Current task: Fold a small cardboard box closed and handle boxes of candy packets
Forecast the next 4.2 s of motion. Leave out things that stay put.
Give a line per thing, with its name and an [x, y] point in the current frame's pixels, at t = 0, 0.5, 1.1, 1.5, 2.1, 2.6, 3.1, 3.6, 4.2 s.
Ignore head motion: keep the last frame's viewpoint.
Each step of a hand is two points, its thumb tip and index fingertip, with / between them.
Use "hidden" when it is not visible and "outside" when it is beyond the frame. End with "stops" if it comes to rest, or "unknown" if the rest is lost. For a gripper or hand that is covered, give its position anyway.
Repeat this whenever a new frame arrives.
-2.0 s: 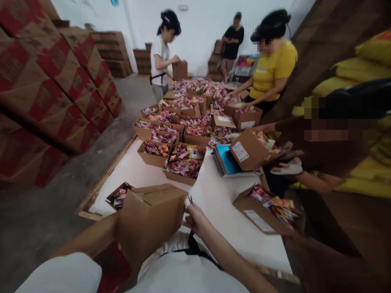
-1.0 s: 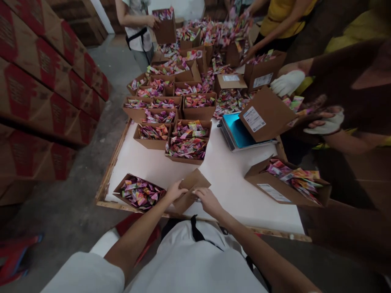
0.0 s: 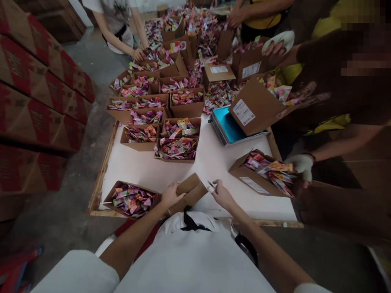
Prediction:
small metal snips: [211, 185] [209, 190] [209, 188] [210, 189] [201, 180] [202, 178] [199, 191] [197, 199] [203, 204]
left hand: [184, 194]/[179, 184] [183, 195]/[178, 183] [183, 195]/[178, 183] [183, 195]/[178, 184] [183, 195]/[178, 184] [185, 196]/[180, 186] [185, 201]/[184, 192] [179, 186]/[178, 190] [177, 179]/[175, 177]
right hand: [210, 188]/[209, 185] [214, 192]/[214, 195] [214, 190]/[211, 192] [214, 189]/[211, 192] [202, 181]/[202, 182] [203, 180]/[206, 181] [196, 195]/[196, 191] [200, 204]/[195, 195] [202, 208]/[202, 207]

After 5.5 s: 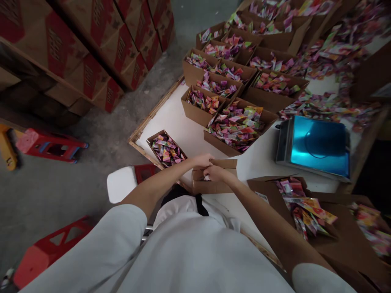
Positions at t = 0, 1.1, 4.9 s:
left hand: [211, 166]/[211, 167] [213, 167]/[212, 167] [206, 160]/[207, 150]
right hand: [208, 178]/[206, 179] [201, 176]/[195, 177] [232, 207]/[228, 207]

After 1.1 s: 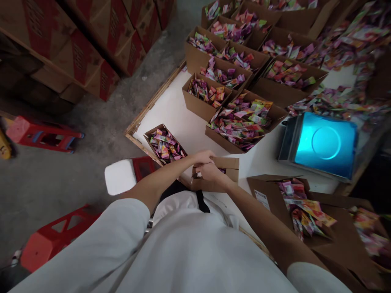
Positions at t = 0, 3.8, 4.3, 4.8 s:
left hand: [213, 163]/[212, 163] [207, 157]/[208, 146] unknown
right hand: [200, 173]/[194, 173] [230, 204]/[226, 204] [218, 182]/[217, 182] [221, 191]/[215, 187]

